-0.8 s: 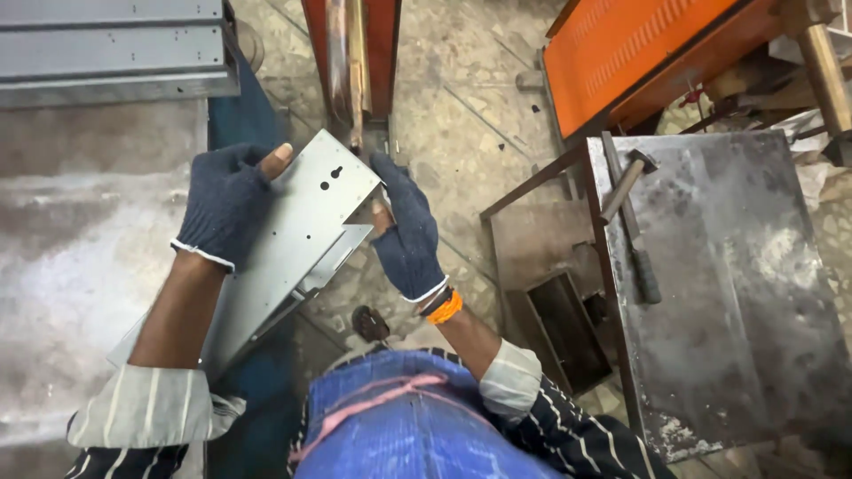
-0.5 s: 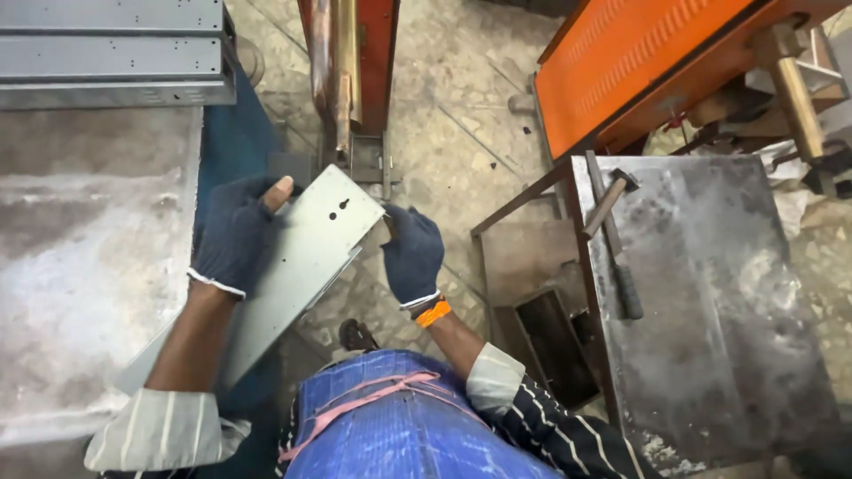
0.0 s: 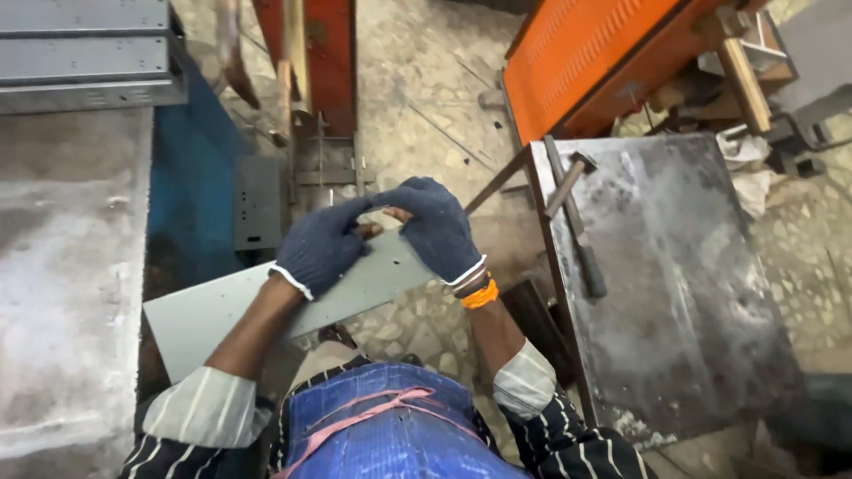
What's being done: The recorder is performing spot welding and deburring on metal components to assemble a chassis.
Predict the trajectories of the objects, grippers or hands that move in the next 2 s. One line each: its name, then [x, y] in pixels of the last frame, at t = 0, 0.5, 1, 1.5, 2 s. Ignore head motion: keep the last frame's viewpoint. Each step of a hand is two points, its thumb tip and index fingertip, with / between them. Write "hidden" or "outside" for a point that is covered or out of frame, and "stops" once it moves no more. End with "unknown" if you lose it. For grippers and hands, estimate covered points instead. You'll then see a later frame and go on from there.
grey sheet-metal chassis: [304, 295] [405, 262] [534, 299] [737, 322] [764, 304]
small flat metal strip: hidden [452, 176] [509, 154] [543, 212] [572, 241]
left hand: [373, 234]/[375, 184] [463, 196]/[448, 210] [534, 172]/[517, 188] [563, 213]/[556, 221] [596, 245]/[591, 250]
right hand: [402, 211]/[387, 195] [469, 316]/[473, 300] [551, 360]/[578, 362] [749, 295]/[788, 327] [748, 241]/[776, 246]

